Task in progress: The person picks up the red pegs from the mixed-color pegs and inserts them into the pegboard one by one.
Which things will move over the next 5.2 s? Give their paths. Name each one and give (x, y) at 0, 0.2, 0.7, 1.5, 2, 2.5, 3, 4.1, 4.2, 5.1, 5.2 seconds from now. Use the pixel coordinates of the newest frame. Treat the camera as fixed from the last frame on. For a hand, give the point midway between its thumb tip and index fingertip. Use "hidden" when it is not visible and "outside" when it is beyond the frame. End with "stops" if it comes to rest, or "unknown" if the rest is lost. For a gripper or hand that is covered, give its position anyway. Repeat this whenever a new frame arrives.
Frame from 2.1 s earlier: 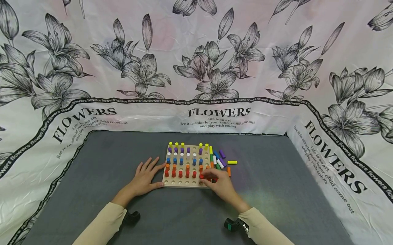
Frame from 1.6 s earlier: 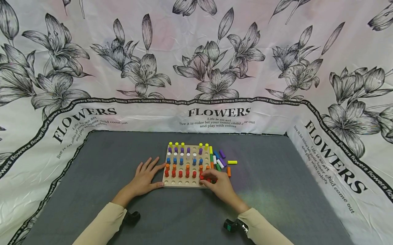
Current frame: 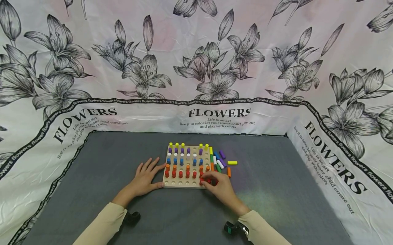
right hand: (204, 179) (205, 178) (211, 171) (229, 169) (229, 178) stops

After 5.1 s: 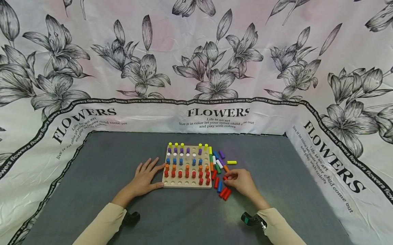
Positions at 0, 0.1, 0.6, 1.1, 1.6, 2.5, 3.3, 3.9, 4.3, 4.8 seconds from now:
red peg: (225, 178) (226, 178) (224, 176) (222, 173) (216, 171) (208, 169) (201, 169) (196, 173) (195, 174) (194, 176)
right hand: (227, 179) (228, 179) (226, 176) (223, 174) (218, 172) (210, 169) (202, 169) (197, 172) (196, 175) (195, 177)

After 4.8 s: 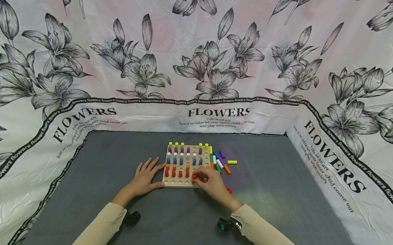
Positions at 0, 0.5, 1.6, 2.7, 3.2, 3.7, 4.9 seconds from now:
right hand: (196, 177) (196, 179) (196, 180) (209, 170) (221, 171) stops

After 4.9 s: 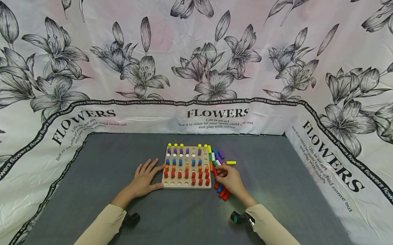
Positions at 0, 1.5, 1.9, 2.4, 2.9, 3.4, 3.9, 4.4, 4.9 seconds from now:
red peg: (216, 173) (215, 170) (216, 169) (216, 169) (215, 167) (212, 165) (206, 165) (200, 166) (196, 167)
right hand: (218, 172) (218, 170) (219, 169) (219, 170) (218, 167) (214, 165) (208, 165) (202, 166) (198, 168)

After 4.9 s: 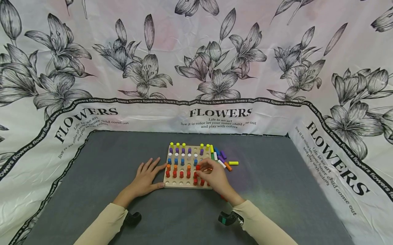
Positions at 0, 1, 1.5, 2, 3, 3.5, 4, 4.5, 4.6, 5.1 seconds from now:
red peg: (198, 167) (192, 174) (190, 176) (189, 179) stops
right hand: (200, 168) (194, 174) (192, 177) (191, 179) (190, 180) (190, 180) (193, 176) (204, 168) (207, 167) (218, 168)

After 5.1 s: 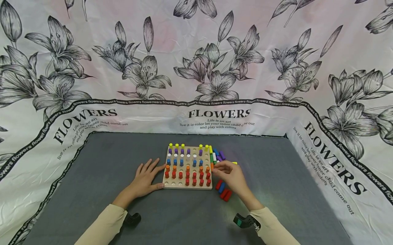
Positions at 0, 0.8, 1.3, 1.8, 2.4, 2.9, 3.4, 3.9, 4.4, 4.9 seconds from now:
red peg: (219, 184) (219, 184) (219, 183) (219, 180) (219, 178) (218, 177) (218, 175) (217, 172) (216, 169) (213, 166)
right hand: (217, 168) (222, 176) (220, 182) (220, 180) (220, 178) (219, 178) (218, 175) (218, 173) (217, 170) (213, 167)

